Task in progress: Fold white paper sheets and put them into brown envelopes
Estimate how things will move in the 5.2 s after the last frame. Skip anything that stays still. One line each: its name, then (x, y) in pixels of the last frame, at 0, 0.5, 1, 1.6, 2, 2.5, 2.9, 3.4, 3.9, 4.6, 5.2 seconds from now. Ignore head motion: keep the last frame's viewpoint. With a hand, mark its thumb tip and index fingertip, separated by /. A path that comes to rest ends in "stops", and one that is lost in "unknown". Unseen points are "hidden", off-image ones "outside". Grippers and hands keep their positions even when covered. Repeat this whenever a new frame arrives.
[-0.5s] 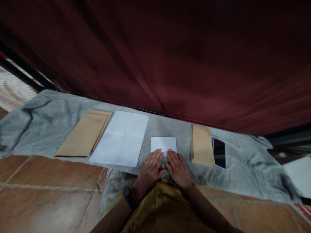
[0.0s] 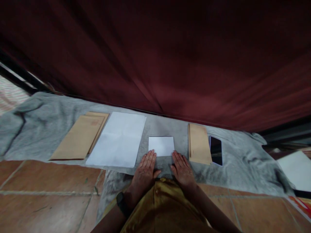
left hand: (160, 171)/(156, 154) (169, 173)/(167, 157) (168, 172)/(166, 156) (161, 166)/(157, 152) (166, 163)/(165, 149) (166, 164)/(164, 149) (166, 164)/(164, 149) (166, 164)/(167, 151) (166, 159)/(165, 148) (166, 155)/(167, 145) (167, 154)/(166, 143)
right hand: (173, 166)/(172, 154) (173, 166)/(173, 154) (168, 167)/(167, 155) (173, 167)/(172, 155) (172, 159)/(171, 150) (177, 153)/(174, 147) (176, 153)/(174, 154) (176, 153)/(174, 151) (169, 158)/(168, 148) (173, 150)/(174, 146) (173, 146)/(172, 148)

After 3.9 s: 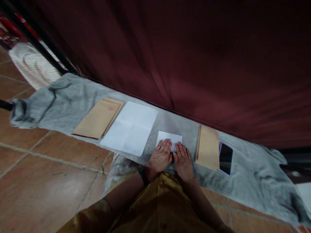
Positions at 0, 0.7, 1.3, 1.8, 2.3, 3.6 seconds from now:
small folded white paper: (170, 141) (170, 141) (171, 141) (178, 137) (170, 143) (170, 145)
left hand: (172, 155)/(173, 144) (173, 152)/(175, 142) (174, 150)/(175, 140) (173, 140)/(174, 136) (162, 140)/(163, 137) (172, 167)/(171, 152)
right hand: (175, 155)/(175, 145) (180, 148)/(181, 144) (182, 144)/(179, 145) (174, 151)/(171, 141) (182, 148)/(182, 141) (171, 152)/(171, 142)

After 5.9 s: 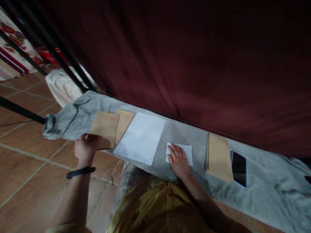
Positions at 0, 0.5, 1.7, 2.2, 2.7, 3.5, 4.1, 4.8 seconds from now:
brown envelope: (104, 131) (127, 139) (155, 151) (154, 149) (151, 151) (145, 147) stops
left hand: (101, 135)/(92, 138) (139, 149)/(135, 149) (122, 136)/(115, 135) unknown
right hand: (170, 156)/(168, 147) (170, 156)/(168, 147) (173, 156)/(169, 158) (171, 155)/(168, 156) (166, 154)/(164, 157) (178, 159)/(177, 150) (181, 158)/(181, 149) (171, 153)/(168, 145)

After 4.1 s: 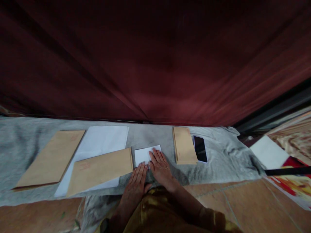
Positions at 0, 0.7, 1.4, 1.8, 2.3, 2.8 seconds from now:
left hand: (150, 183)/(148, 167) (151, 185)/(148, 171) (150, 186)/(149, 172) (151, 186)/(147, 172) (148, 187)/(145, 173) (141, 182)/(143, 168)
right hand: (151, 163)/(150, 153) (140, 162)/(135, 154) (154, 164)/(150, 155) (153, 176)/(148, 165) (158, 179)/(154, 167) (161, 176)/(157, 165)

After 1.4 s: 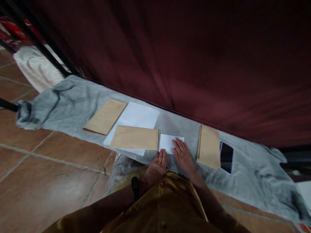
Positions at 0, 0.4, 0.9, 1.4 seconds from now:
left hand: (167, 167)/(169, 155) (168, 167)/(167, 155) (165, 167)/(165, 155) (161, 160)/(165, 150)
right hand: (175, 150)/(173, 142) (172, 160)/(170, 150) (176, 165)/(175, 153) (180, 164)/(178, 153)

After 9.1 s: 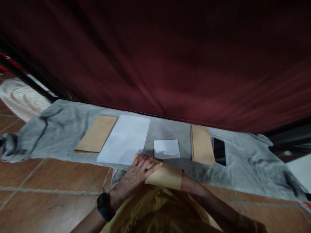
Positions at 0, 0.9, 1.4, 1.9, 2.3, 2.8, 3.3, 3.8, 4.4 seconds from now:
small folded white paper: (167, 149) (167, 149) (167, 149) (166, 149) (172, 142) (166, 151) (165, 153) (168, 153) (170, 149)
brown envelope: (158, 173) (144, 160) (136, 156) (132, 154) (131, 154) (131, 155) (134, 155) (144, 155) (150, 155)
left hand: (145, 172)/(162, 164) (141, 169)/(147, 150) (132, 166)/(131, 145) (126, 164)/(127, 145) (126, 164)/(127, 146) (128, 164)/(128, 145) (130, 164)/(133, 146) (138, 163)/(142, 144) (144, 166)/(146, 144)
right hand: (138, 169)/(142, 160) (174, 158)/(169, 155) (178, 150)/(182, 144) (175, 151)/(177, 148) (179, 148)/(178, 146) (176, 150)/(176, 156) (175, 153)/(176, 158) (171, 151)/(171, 154) (171, 150)/(169, 152)

